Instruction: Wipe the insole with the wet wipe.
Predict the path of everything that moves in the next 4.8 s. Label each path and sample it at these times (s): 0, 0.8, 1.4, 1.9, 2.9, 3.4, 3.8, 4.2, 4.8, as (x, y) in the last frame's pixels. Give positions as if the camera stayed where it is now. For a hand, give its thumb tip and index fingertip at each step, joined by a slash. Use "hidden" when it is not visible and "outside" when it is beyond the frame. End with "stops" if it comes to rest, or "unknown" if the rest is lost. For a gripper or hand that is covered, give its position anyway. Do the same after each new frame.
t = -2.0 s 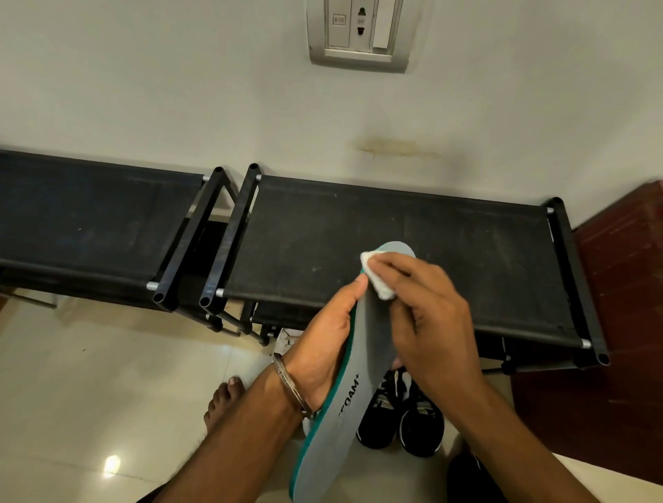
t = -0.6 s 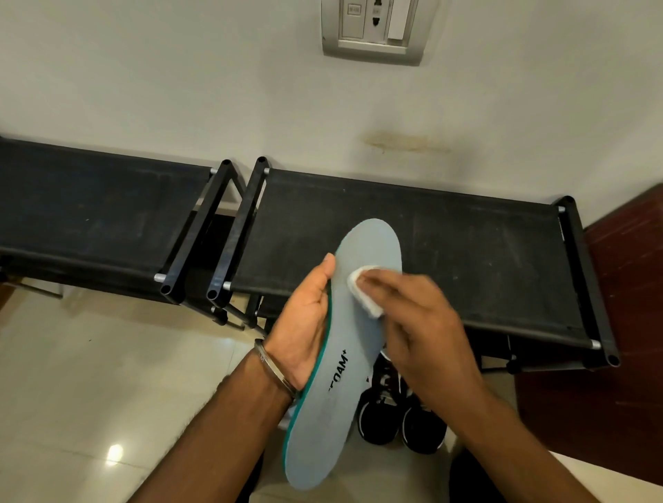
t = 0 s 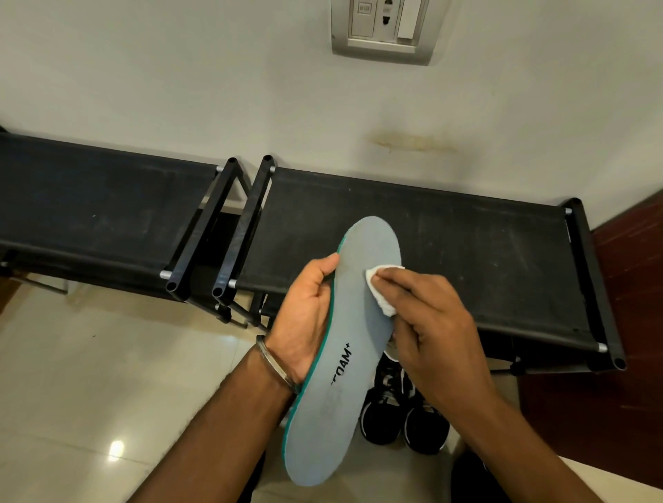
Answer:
grey-blue insole with FOAM print: (346, 348) (340, 323) (293, 345) (251, 415) (278, 342) (288, 317) (295, 312) (301, 308) (299, 338)
white wet wipe: (381, 287) (372, 288) (364, 375) (305, 418) (311, 339) (319, 317) (318, 314) (319, 315) (362, 327)
left hand: (341, 257)/(389, 267) (339, 262)/(375, 276) (289, 285)/(316, 298) (240, 382)/(259, 369) (270, 330)/(276, 310) (285, 292)/(276, 289) unknown
right hand: (399, 301)/(388, 273) (383, 311)/(369, 281) (376, 364)/(341, 344) (313, 407)/(280, 406) (317, 334)/(305, 317) (324, 309)/(322, 310) (323, 305)/(324, 308) (321, 305)/(322, 304) (365, 314)/(357, 312)

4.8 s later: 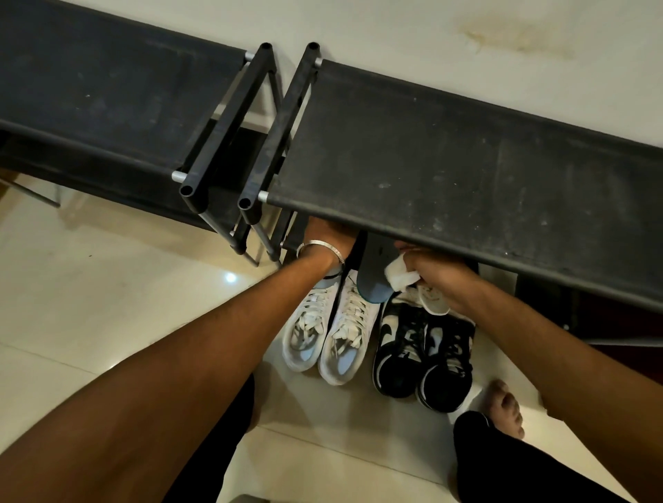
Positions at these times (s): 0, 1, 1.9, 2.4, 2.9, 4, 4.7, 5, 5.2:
grey-blue insole with FOAM print: (329, 276) (338, 245) stops
grey-blue insole with worn print: (378, 264) (383, 275) (397, 382) (455, 344) (467, 290) (508, 279) (514, 288) (513, 289) (510, 283)
white wet wipe: (400, 273) (404, 271) (444, 407) (523, 411) (576, 209) (502, 189) (555, 176) (561, 177) (544, 187)
left hand: (353, 218)/(352, 217) (378, 226)/(373, 230) (379, 339)/(369, 301) (449, 289)/(442, 278) (463, 245)/(468, 200) (513, 163)/(563, 197) (535, 175)/(571, 215) (526, 173)/(562, 214) (522, 165)/(553, 206)
right hand: (406, 259)/(396, 256) (412, 263)/(399, 255) (462, 400)/(424, 376) (534, 398)/(484, 367) (584, 222)/(597, 181) (519, 219)/(518, 170) (538, 222)/(555, 162) (556, 217)/(569, 163) (544, 224)/(556, 171)

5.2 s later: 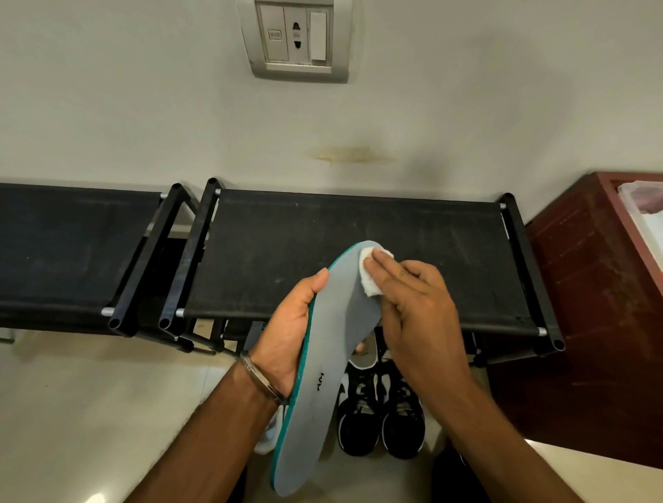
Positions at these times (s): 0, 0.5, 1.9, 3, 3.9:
white wet wipe: (372, 271) (346, 290) (383, 251) (368, 270) (353, 283)
left hand: (333, 271)/(373, 287) (317, 267)/(365, 284) (346, 282)/(385, 302) (331, 280)/(375, 293) (321, 276)/(366, 287)
right hand: (382, 296)/(374, 259) (372, 308)/(356, 276) (378, 287)/(366, 258) (372, 297)/(370, 258) (360, 308)/(351, 274)

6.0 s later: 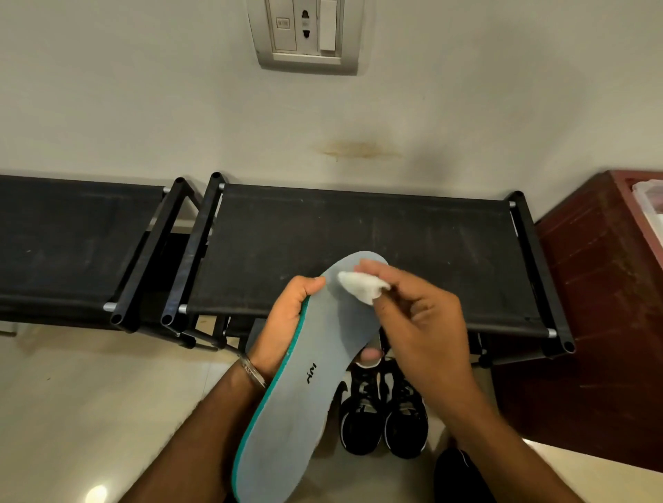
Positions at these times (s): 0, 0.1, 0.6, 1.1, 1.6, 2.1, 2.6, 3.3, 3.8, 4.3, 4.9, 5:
grey-blue insole with worn print: (314, 366) (316, 366) (345, 386) (343, 378) (339, 373) (344, 376) (380, 368) (345, 366) (334, 360) (333, 358) (325, 358) (330, 361)
white wet wipe: (362, 285) (391, 276) (380, 297) (360, 297) (360, 294) (414, 260) (374, 267) (376, 270) (335, 296) (370, 277) (340, 291) (372, 273)
left hand: (329, 284)/(362, 295) (336, 292)/(362, 286) (365, 292)/(373, 298) (352, 288)/(356, 296) (351, 286)/(354, 298) (351, 298)/(350, 275) (365, 294)/(379, 262) (345, 280)/(387, 282) (329, 273)/(374, 280) (321, 272)/(366, 282) (314, 275)/(355, 283) (318, 276)/(360, 285)
right hand: (374, 294)/(361, 267) (401, 276)/(396, 254) (390, 284)/(395, 275) (366, 298)/(377, 277) (360, 298)/(364, 281) (413, 273)/(417, 242) (380, 295)/(382, 252) (381, 306)/(370, 265) (359, 321)/(338, 285) (380, 316)/(366, 275) (373, 320)/(356, 277) (389, 308)/(376, 265)

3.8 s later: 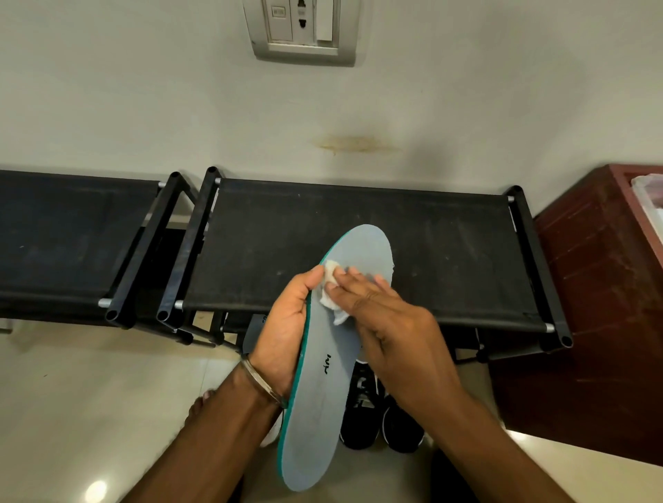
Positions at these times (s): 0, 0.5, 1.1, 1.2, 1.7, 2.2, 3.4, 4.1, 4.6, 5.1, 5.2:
grey-blue insole with worn print: (331, 356) (331, 353) (323, 354) (328, 357) (326, 355) (325, 354) (328, 354) (324, 354) (324, 347) (321, 342) (317, 341)
white wet wipe: (333, 291) (368, 272) (337, 286) (370, 268) (317, 301) (369, 269) (320, 296) (314, 304) (357, 277) (326, 301) (326, 301)
left hand: (326, 268)/(372, 275) (318, 267)/(363, 277) (311, 270)/(352, 278) (315, 271)/(357, 280) (315, 270)/(359, 278) (313, 268)/(355, 279) (321, 272)/(366, 281) (316, 268)/(364, 278) (302, 266)/(348, 275) (294, 261)/(343, 270) (291, 262)/(339, 270)
right hand: (356, 316)/(335, 280) (378, 311)/(363, 270) (370, 315)/(353, 272) (387, 303)/(373, 260) (347, 331)/(329, 286) (382, 310)/(373, 264) (332, 322)/(321, 283) (340, 326)/(326, 283) (372, 309)/(359, 268) (345, 333)/(325, 293) (353, 328)/(330, 290)

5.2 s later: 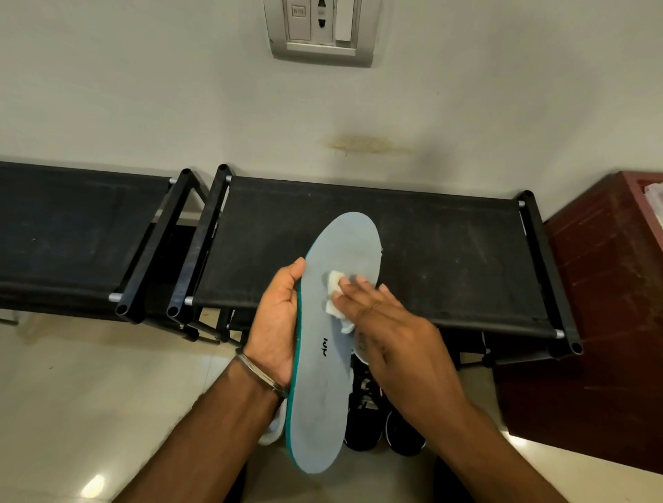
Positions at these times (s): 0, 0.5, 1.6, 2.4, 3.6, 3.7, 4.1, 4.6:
grey-blue insole with worn print: (328, 341) (334, 343) (344, 348) (336, 341) (336, 333) (331, 332) (324, 327) (352, 313)
white wet wipe: (338, 301) (352, 287) (342, 294) (318, 310) (345, 294) (310, 318) (298, 327) (369, 279)
left hand: (304, 261)/(351, 270) (307, 263)/(353, 272) (333, 269)/(378, 282) (313, 264)/(361, 272) (308, 264)/(357, 270) (300, 261)/(345, 264) (292, 258)/(338, 260) (337, 275)/(382, 281)
right hand: (364, 329)/(342, 290) (362, 324)/(345, 285) (359, 319)/(342, 280) (337, 328)/(322, 294) (360, 320)/(345, 282) (329, 342)/(309, 307) (329, 340)/(305, 308) (381, 311)/(369, 269)

